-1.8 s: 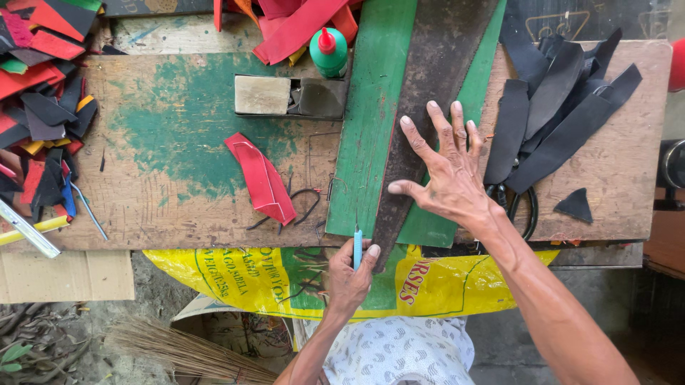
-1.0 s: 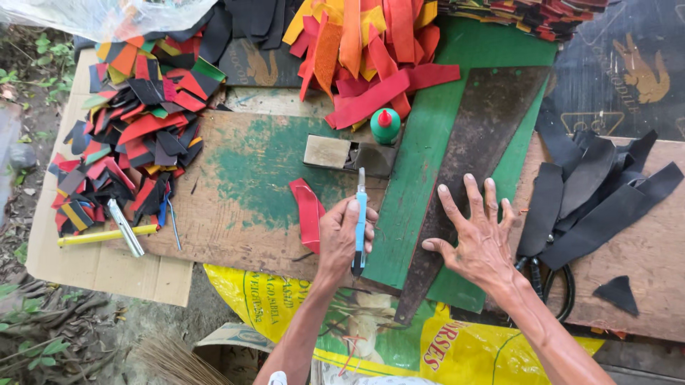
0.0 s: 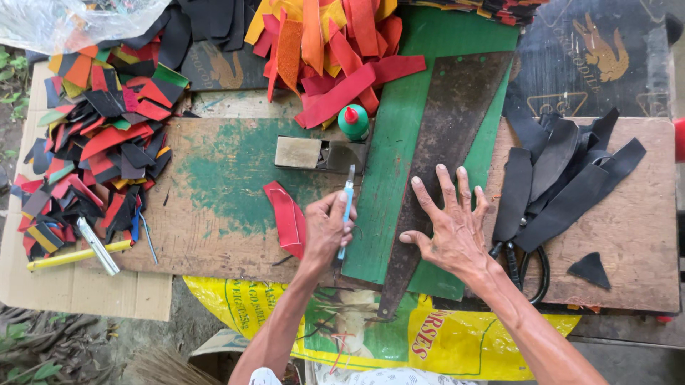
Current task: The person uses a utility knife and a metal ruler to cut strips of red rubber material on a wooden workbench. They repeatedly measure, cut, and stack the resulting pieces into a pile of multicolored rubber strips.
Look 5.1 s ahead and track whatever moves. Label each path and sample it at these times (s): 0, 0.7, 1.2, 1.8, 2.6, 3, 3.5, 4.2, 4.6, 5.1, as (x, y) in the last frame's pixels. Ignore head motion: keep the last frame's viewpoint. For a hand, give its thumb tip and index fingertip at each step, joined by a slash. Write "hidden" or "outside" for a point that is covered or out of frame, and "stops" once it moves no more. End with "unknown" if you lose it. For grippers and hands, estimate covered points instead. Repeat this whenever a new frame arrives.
light blue utility knife: (347, 205) (343, 204) (387, 211) (369, 297) (347, 275) (400, 200) (403, 194) (397, 219) (392, 237) (400, 196)
left hand: (335, 186)/(344, 207) (341, 192)/(345, 201) (387, 218)/(391, 211) (387, 293)/(385, 293) (349, 285)/(353, 264) (398, 204)/(398, 195) (403, 197)/(402, 196) (396, 229)/(397, 224) (390, 249)/(393, 244) (399, 203)/(399, 204)

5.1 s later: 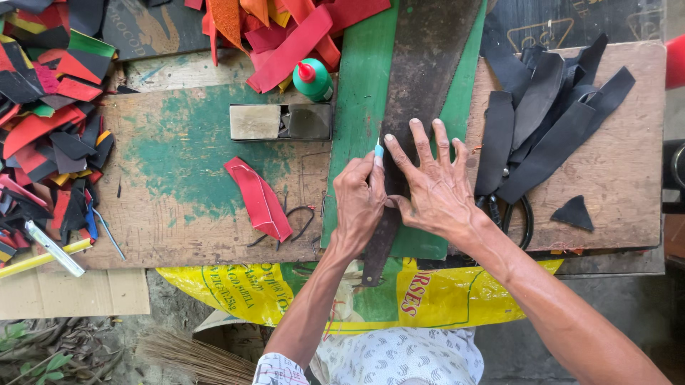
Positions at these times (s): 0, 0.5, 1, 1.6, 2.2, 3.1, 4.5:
light blue utility knife: (379, 154) (379, 160) (347, 191) (363, 213) (373, 202) (374, 201) (372, 210)
left hand: (378, 161)/(379, 162) (379, 173)/(380, 169) (350, 201)/(346, 188) (367, 222)/(368, 209) (372, 210)/(375, 200) (374, 211)/(376, 205) (372, 220)/(374, 211)
right hand: (396, 203)/(389, 138) (399, 200)/(390, 136) (390, 204)/(391, 139) (390, 199)/(385, 156) (389, 209)/(388, 155) stops

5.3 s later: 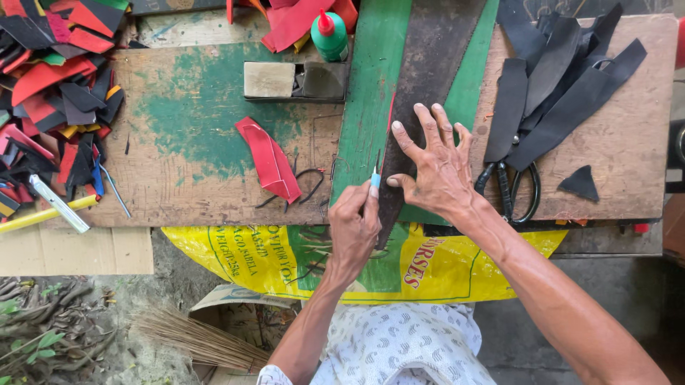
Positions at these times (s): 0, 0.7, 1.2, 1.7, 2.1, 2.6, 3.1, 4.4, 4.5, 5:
light blue utility knife: (376, 181) (378, 187) (366, 177) (375, 182) (378, 174) (374, 198) (360, 237) (342, 184) (338, 182) (330, 180)
dark metal saw blade used as a ruler: (424, 78) (424, 78) (424, 78) (424, 78) (424, 78) (424, 78) (418, 92) (437, 74) stops
red rubber strip: (391, 114) (391, 114) (391, 114) (391, 114) (391, 114) (391, 114) (391, 114) (388, 170) (377, 160) (369, 155)
left hand: (373, 189)/(374, 180) (377, 203)/(379, 199) (373, 178)/(364, 166) (376, 190)/(380, 180) (377, 183)/(379, 175) (373, 212)/(376, 208) (369, 244)/(354, 230) (375, 181)/(358, 168) (369, 172)/(353, 163) (360, 177)/(346, 169)
right hand: (394, 186)/(395, 128) (394, 184)/(395, 126) (389, 182)/(393, 121) (393, 176)/(393, 122) (393, 176)/(392, 121) (393, 173)/(393, 117) (396, 180)/(388, 130) (384, 118)/(391, 92) (389, 116)/(394, 89) (373, 157)/(374, 139)

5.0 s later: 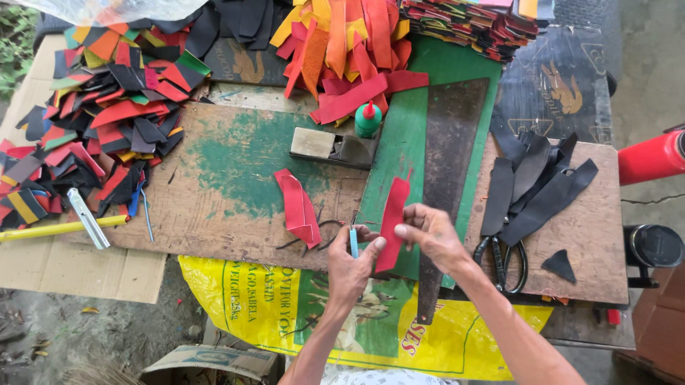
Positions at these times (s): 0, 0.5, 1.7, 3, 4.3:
light blue utility knife: (354, 242) (267, 262) (374, 256) (349, 279) (355, 316)
dark metal saw blade used as a ruler: (447, 171) (447, 171) (447, 171) (421, 164) (431, 193)
red rubber strip: (393, 222) (397, 83) stops
red rubber strip: (296, 209) (296, 209) (404, 238) (419, 214) hidden
left hand: (380, 242)/(368, 235) (277, 244)/(279, 240) (393, 254)/(390, 259) (366, 280)/(374, 271) (376, 317)/(378, 312)
right hand: (393, 227)/(393, 215) (373, 250)/(375, 214) (404, 252)/(413, 249) (420, 244)/(420, 222) (422, 250)/(422, 209)

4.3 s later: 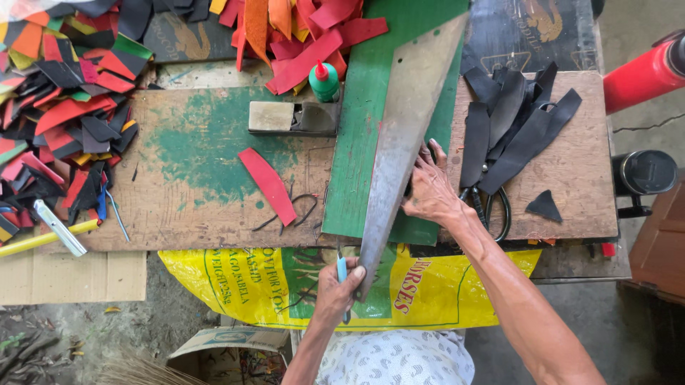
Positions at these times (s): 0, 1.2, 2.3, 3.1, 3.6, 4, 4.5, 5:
light blue utility knife: (342, 271) (347, 270) (345, 269) (362, 179) (362, 173) (367, 160) (367, 161) (367, 183)
left hand: (363, 268)/(366, 263) (364, 263)/(363, 264) (365, 262)/(365, 266) (361, 182)/(365, 177) (364, 177)/(366, 172) (369, 164)/(371, 162) (367, 167)/(368, 166) (366, 192)/(367, 190)
right hand: (402, 194)/(397, 150) (378, 179)/(381, 138) (376, 202)/(380, 144) stops

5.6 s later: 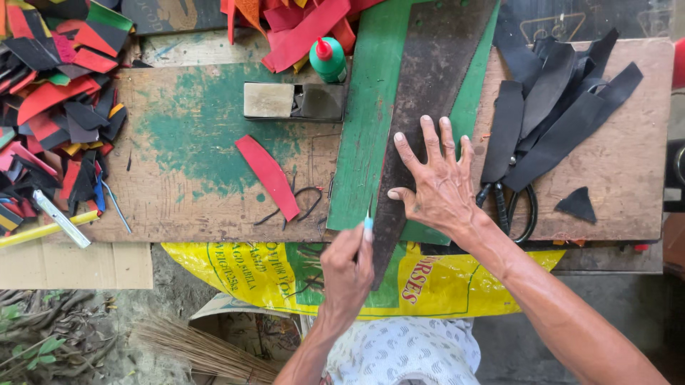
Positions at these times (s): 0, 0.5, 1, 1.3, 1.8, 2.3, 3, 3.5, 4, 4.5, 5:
light blue utility knife: (368, 226) (384, 160) (382, 160) (383, 164) (375, 229) (380, 169) (383, 150) (383, 155) (370, 233) (339, 245) (269, 217)
dark metal saw blade used as a ruler: (422, 112) (422, 112) (422, 112) (422, 112) (422, 112) (422, 112) (422, 112) (422, 112) (422, 112) (413, 112) (381, 116)
left hand: (367, 233)/(368, 220) (383, 166)/(384, 159) (382, 165)/(382, 164) (382, 175)/(383, 174) (375, 240)/(377, 230) (378, 176)/(378, 165) (384, 155)/(385, 153) (382, 171)/(383, 169) (371, 241)/(373, 233) (358, 253)/(351, 228) (289, 220)/(284, 193)

